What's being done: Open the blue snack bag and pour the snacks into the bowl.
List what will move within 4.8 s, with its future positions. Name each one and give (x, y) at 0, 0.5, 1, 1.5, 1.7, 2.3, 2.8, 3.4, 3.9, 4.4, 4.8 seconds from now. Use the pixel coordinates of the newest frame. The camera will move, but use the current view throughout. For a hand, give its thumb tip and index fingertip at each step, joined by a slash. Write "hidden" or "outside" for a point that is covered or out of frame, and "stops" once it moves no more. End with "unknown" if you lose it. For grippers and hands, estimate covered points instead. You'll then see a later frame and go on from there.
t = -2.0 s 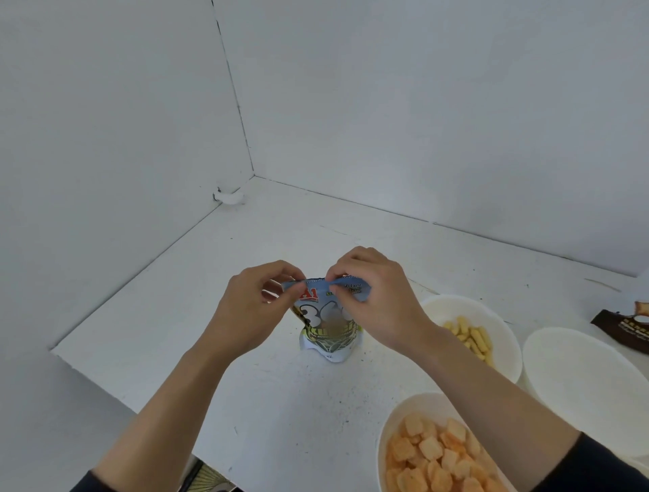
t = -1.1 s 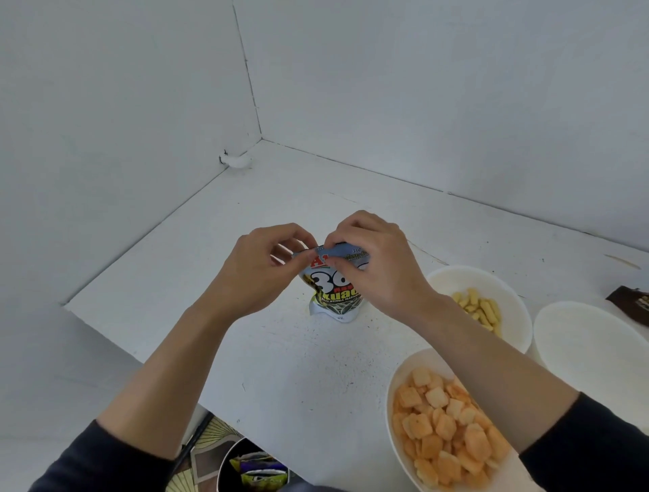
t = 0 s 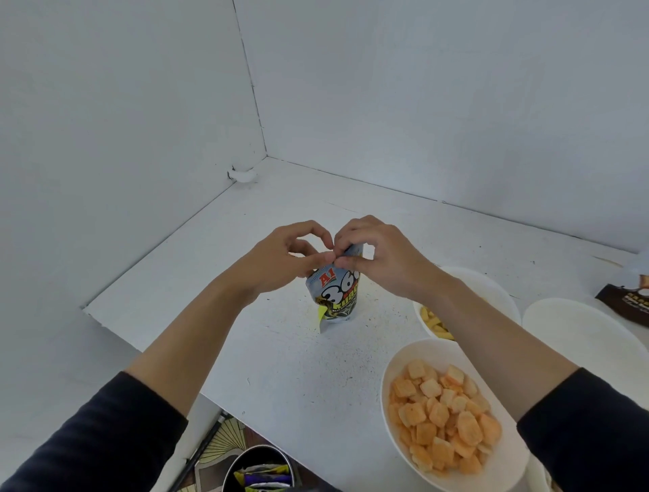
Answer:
blue sunflower seed bag: (336, 288) (337, 289) (339, 297) (338, 294) (336, 294) (385, 243) (435, 224) outside outside outside outside
left hand: (335, 252)/(333, 249) (320, 260)/(322, 244) (312, 262)/(305, 257) (314, 251)/(318, 247) (310, 252)/(315, 242) (374, 259)/(360, 223) (401, 262)/(385, 216) (599, 267)/(625, 248) outside outside outside
right hand: (335, 262)/(334, 260) (353, 270)/(355, 270) (363, 271)/(364, 274) (337, 283)/(347, 275) (335, 281)/(341, 281) (394, 189)/(399, 196) (513, 166)/(515, 173) outside outside outside outside

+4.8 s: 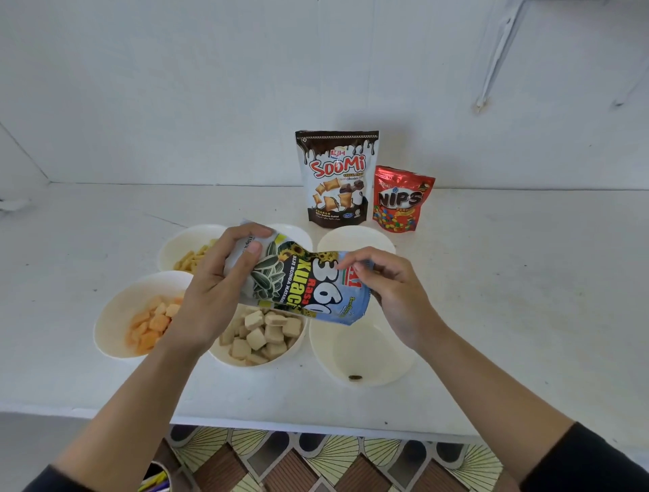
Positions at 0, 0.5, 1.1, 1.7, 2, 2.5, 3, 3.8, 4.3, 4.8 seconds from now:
blue sunflower seed bag: (301, 278) (310, 280) (311, 253) (318, 258) (316, 234) (339, 253) (351, 280) (333, 239) (317, 270) (269, 240)
dark sunflower seeds: (355, 377) (372, 346) (366, 348) stops
left hand: (253, 246)/(268, 238) (271, 247)/(282, 241) (271, 210)/(286, 205) (281, 202)/(296, 201) (297, 198)/(309, 176) (327, 222)/(330, 201) (344, 248)/(361, 240) (279, 206)/(288, 202) (285, 273)/(276, 233) (243, 275)/(241, 253)
right hand: (356, 265)/(341, 269) (356, 280)/(345, 280) (354, 264)/(347, 263) (356, 271)/(352, 269) (358, 258)/(355, 259) (373, 269)/(369, 270) (346, 280)/(338, 271) (361, 298)/(370, 270) (349, 274)/(345, 263) (312, 208)/(326, 188)

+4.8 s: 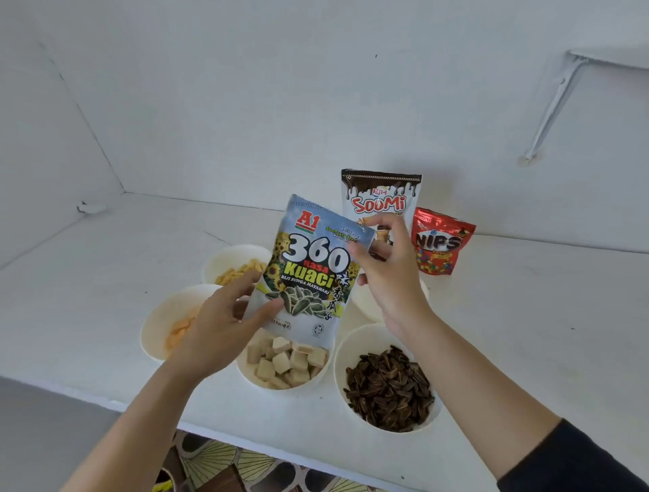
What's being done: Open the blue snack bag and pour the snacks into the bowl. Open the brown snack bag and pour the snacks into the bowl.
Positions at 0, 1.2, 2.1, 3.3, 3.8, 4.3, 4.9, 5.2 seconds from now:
blue sunflower seed bag: (309, 272) outside outside outside hidden hidden hidden hidden
brown and white SooMi snack bag: (378, 211) (378, 211) (378, 211) (378, 211) (378, 211) (378, 211) (378, 213) (364, 182)
left hand: (279, 300)/(280, 279) outside outside outside (204, 201)/(205, 199) (360, 155)/(356, 156) (370, 173)/(365, 179) (352, 142)/(352, 150)
right hand: (351, 245)/(366, 228) outside outside outside (253, 211)/(253, 198) (387, 161)/(387, 154) (394, 167)/(393, 171) (383, 145)/(382, 147)

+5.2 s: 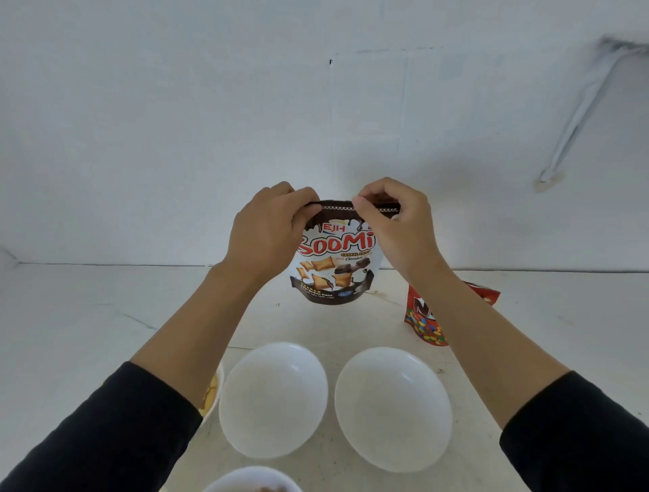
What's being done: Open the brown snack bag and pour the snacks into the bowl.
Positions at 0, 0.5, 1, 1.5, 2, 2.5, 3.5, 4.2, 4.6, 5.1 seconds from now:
brown and white SooMi snack bag: (337, 252) outside outside outside outside outside outside outside outside outside
left hand: (311, 198)/(312, 206) outside outside outside outside outside outside outside outside outside
right hand: (359, 198)/(357, 201) (25, 214)/(13, 204) outside outside outside outside outside outside outside outside

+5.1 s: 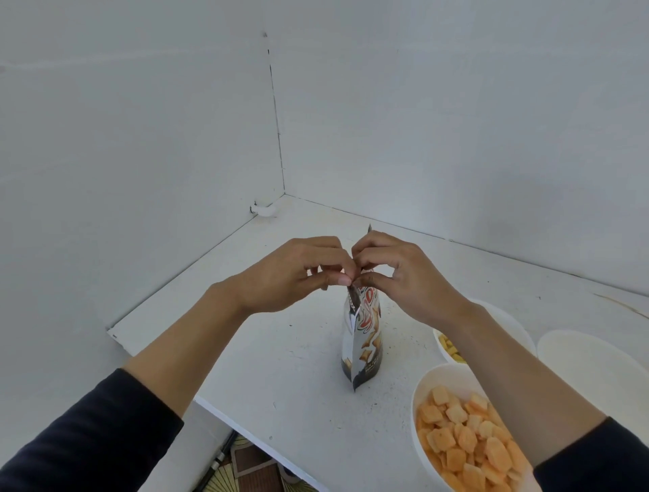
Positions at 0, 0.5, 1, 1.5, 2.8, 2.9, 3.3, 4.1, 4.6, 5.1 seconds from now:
brown and white SooMi snack bag: (362, 323) (362, 309) (360, 309) (353, 310) (370, 246) (377, 244) (403, 241) (463, 241) (501, 245) (616, 266)
left hand: (346, 275)/(349, 280) (337, 267)/(349, 262) (337, 264)/(328, 262) (319, 249)/(311, 252) (337, 276)/(324, 225) (335, 271)/(320, 221) (343, 253)/(335, 224) (384, 228)/(396, 222) (423, 217)/(438, 212) (518, 222)/(540, 213)
right hand: (356, 280)/(352, 279) (364, 273)/(364, 274) (378, 271)/(377, 265) (376, 251)/(382, 257) (407, 168)/(410, 189) (425, 165)/(423, 186) (471, 161)/(465, 185) (521, 198)/(536, 170) (575, 218)/(596, 183) outside

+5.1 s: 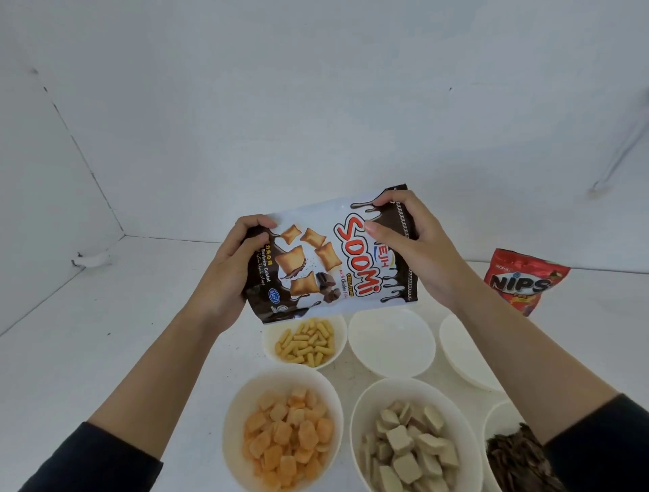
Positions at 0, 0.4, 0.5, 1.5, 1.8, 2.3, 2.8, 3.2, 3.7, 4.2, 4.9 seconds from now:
brown and white SooMi snack bag: (331, 257) (384, 271) (392, 276) (430, 290) (433, 289) (443, 293) (458, 266) (465, 283) (469, 272) (471, 289) (480, 283)
brown pillow-shaped cereal snacks: hidden hidden hidden hidden hidden (515, 357) (532, 354) (546, 360) (533, 350) (536, 360) (535, 359)
left hand: (264, 236)/(275, 225) (314, 245)/(329, 231) (326, 250)/(336, 237) (379, 255)/(394, 244) (394, 251)/(410, 242) (418, 251)/(434, 244) (435, 222)/(447, 215) (446, 237)/(462, 232) (459, 231)/(476, 224) (459, 243)/(474, 236) (498, 237)/(505, 229)
right hand: (371, 224)/(376, 207) (432, 239)/(435, 223) (440, 244)/(443, 229) (476, 275)/(483, 266) (486, 271)/(484, 276) (494, 284)/(488, 295) (513, 265)/(509, 271) (511, 281)/(515, 297) (523, 274)/(524, 280) (517, 288)/(528, 290) (520, 292)/(532, 300)

